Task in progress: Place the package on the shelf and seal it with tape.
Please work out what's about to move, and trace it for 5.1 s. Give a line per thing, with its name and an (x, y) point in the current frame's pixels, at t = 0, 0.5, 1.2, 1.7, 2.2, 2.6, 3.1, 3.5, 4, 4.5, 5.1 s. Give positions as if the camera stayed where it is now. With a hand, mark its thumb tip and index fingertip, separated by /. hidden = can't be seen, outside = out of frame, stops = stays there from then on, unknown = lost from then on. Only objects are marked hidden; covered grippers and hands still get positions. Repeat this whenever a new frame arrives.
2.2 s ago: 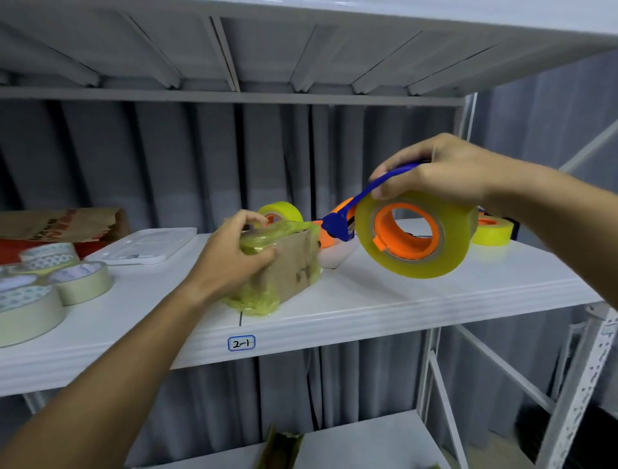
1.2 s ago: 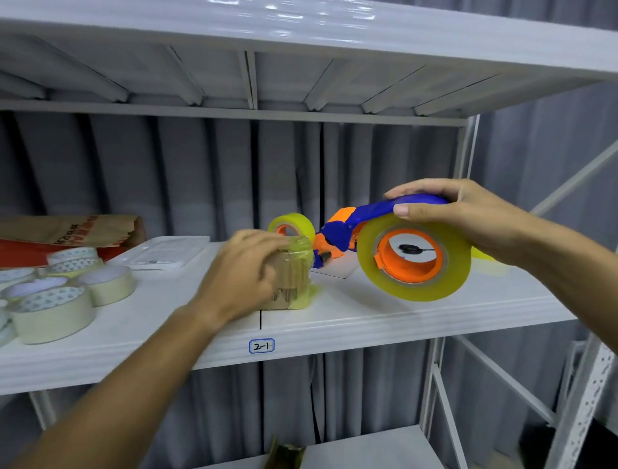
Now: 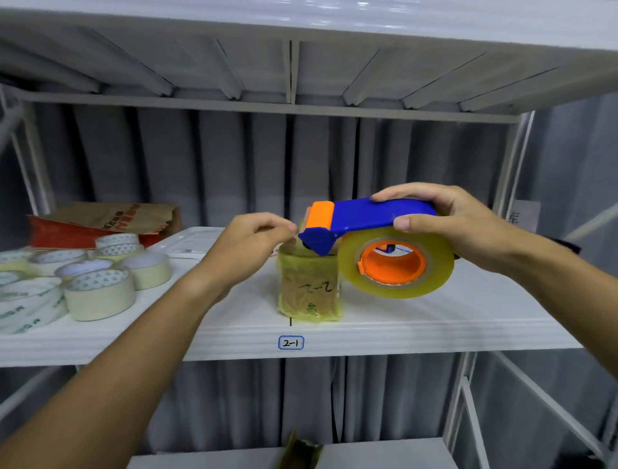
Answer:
small cardboard package with yellow tape and white label: (309, 282) (309, 282) (309, 282) (309, 282) (309, 282) (309, 282) (315, 273) (319, 273) (330, 273) stops
blue and orange tape dispenser with large yellow roll: (383, 246) (379, 244) (413, 251) (436, 249) (423, 256) (418, 259) (413, 262) (455, 267) (440, 266) (404, 259) (404, 278)
left hand: (291, 226)/(300, 231) (301, 242)/(312, 249) (301, 243)/(299, 261) (281, 240)/(281, 256) (281, 244)/(275, 261) (286, 247)/(291, 238) (301, 257)/(305, 246) (303, 253)/(307, 249) (342, 256)/(341, 250) (334, 251)/(336, 253) (335, 249)/(338, 252)
right hand: (396, 221)/(379, 193) (392, 226)/(373, 194) (428, 249)/(404, 211) (466, 241)/(424, 207) (429, 246)/(412, 218) (426, 248)/(405, 222) (418, 247)/(399, 225) (456, 261)/(441, 231) (410, 254)/(390, 243) (342, 245)/(358, 240) (357, 261)/(362, 257)

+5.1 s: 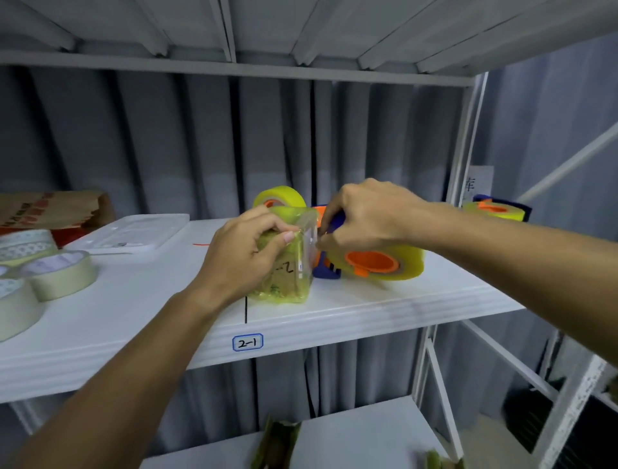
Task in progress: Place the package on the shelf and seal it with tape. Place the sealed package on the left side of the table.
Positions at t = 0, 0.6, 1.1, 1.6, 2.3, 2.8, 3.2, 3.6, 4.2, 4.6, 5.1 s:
small cardboard package with yellow tape and white label: (286, 256) (297, 253) (298, 251) (289, 249) (286, 255) (263, 316) outside outside outside outside outside
blue and orange tape dispenser with large yellow roll: (371, 255) (431, 229) (463, 235) (439, 233) (375, 254) (386, 280) (396, 290) (396, 290) hidden hidden hidden
left hand: (291, 229)/(296, 232) (303, 229)/(291, 232) (306, 237)/(292, 226) (301, 242)/(255, 214) (308, 256)/(252, 228) (297, 343)/(205, 296) outside outside outside outside outside
right hand: (318, 241)/(323, 236) (379, 192)/(380, 191) (424, 190)/(419, 185) (413, 233)/(405, 195) (374, 276)/(371, 241) (392, 319)/(386, 273) outside/(445, 458) outside/(346, 451) outside outside outside

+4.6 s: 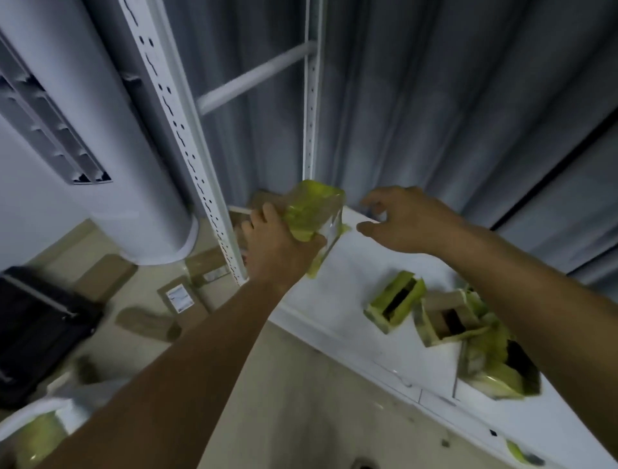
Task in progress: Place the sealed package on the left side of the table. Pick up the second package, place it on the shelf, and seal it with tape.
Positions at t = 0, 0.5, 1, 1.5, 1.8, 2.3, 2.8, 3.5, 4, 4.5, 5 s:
small cardboard package with yellow tape and white label: (314, 219) (324, 220) (323, 197) (318, 202) stops
oblong cardboard package with yellow tape: (395, 301) (395, 301) (395, 301) (395, 301) (395, 301) (395, 301) (395, 301) (398, 294) (394, 294) (406, 301) outside
left hand: (323, 237)/(279, 215) (330, 230)/(305, 218) (327, 212)/(311, 197) (321, 215)/(306, 202) (324, 220)/(307, 199) (309, 240)/(306, 226) (358, 285)/(352, 271) (403, 330)/(388, 292) (394, 327)/(381, 295) (411, 344)/(391, 297) unknown
right hand: (355, 221)/(359, 199) (353, 230)/(354, 218) (347, 208)/(349, 200) (349, 211)/(350, 204) (351, 213)/(351, 206) (341, 235)/(345, 223) (374, 279)/(378, 262) (435, 307)/(434, 300) (435, 316)/(436, 309) (452, 342)/(451, 332) unknown

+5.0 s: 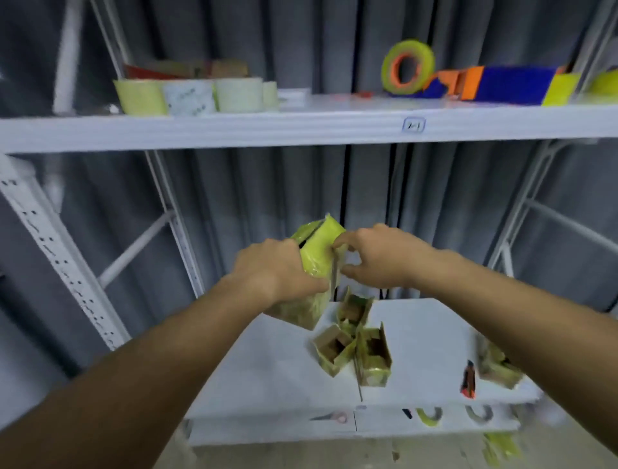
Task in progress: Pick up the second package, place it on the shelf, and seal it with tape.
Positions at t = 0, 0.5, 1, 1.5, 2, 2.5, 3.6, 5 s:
blue and orange tape dispenser with large yellow roll: (519, 85) (519, 85) (519, 85) (516, 85) (552, 62) outside outside (608, 16)
oblong cardboard package with yellow tape: (311, 271) (400, 141) (456, 88) (424, 89) (442, 96) (524, 102) (552, 104) (555, 106)
left hand: (328, 278)/(297, 269) (512, 56)/(425, 64) outside/(520, 10) (535, 1)/(470, 15) (562, 9)/(501, 28) outside/(599, 34) (600, 47)/(580, 42) (588, 44)/(576, 31)
right hand: (339, 267)/(328, 245) (515, 89)/(494, 69) outside (535, 71)/(548, 69) (582, 49)/(597, 47) outside outside outside

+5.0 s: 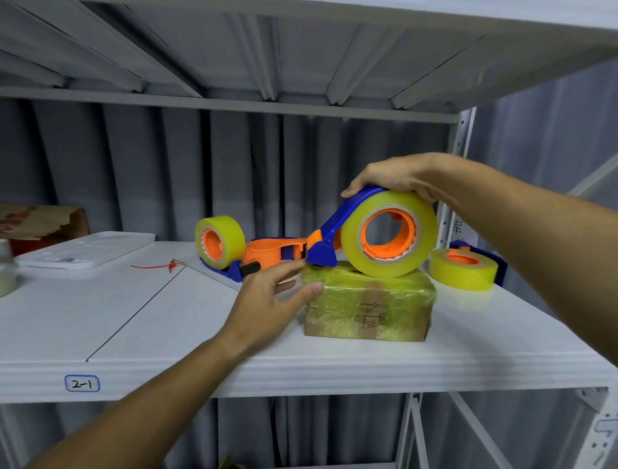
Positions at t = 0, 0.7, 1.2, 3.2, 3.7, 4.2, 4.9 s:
blue and orange tape dispenser with large yellow roll: (379, 232) (382, 230) (381, 231) (415, 237) (445, 244) (476, 252) (478, 265)
oblong cardboard package with yellow tape: (368, 303) (370, 302) (369, 303) (371, 305) (371, 303) (372, 299) (383, 299)
left hand: (320, 285)/(319, 259) (316, 281)/(322, 262) (315, 284)/(331, 265) (328, 284)/(336, 280) (335, 292)/(339, 269) (340, 285)/(342, 271) (386, 299)/(385, 259)
right hand: (344, 190)/(355, 204) (351, 185)/(365, 208) (349, 183)/(360, 202) (379, 188)/(394, 210) unknown

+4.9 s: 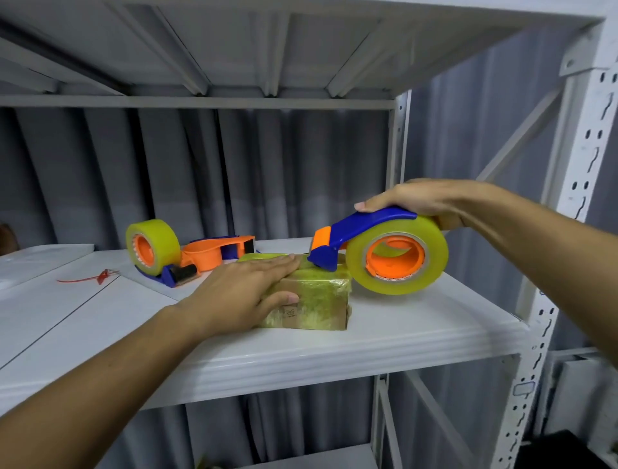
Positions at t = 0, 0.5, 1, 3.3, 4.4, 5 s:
blue and orange tape dispenser with large yellow roll: (387, 250) (418, 261) (418, 272) (396, 282) (475, 272) (415, 272)
oblong cardboard package with yellow tape: (297, 293) (295, 293) (290, 292) (279, 291) (302, 292) (297, 293)
left hand: (294, 293)/(304, 252) (318, 296)/(315, 258) (337, 294)/(342, 257) (314, 290)/(339, 265) (309, 292)/(314, 285) (300, 268)/(310, 272)
right hand: (355, 206)/(367, 232) (390, 214)/(397, 237) (392, 222)/(401, 248) (369, 260)/(380, 270) (440, 207)/(460, 245) (388, 212)/(404, 244)

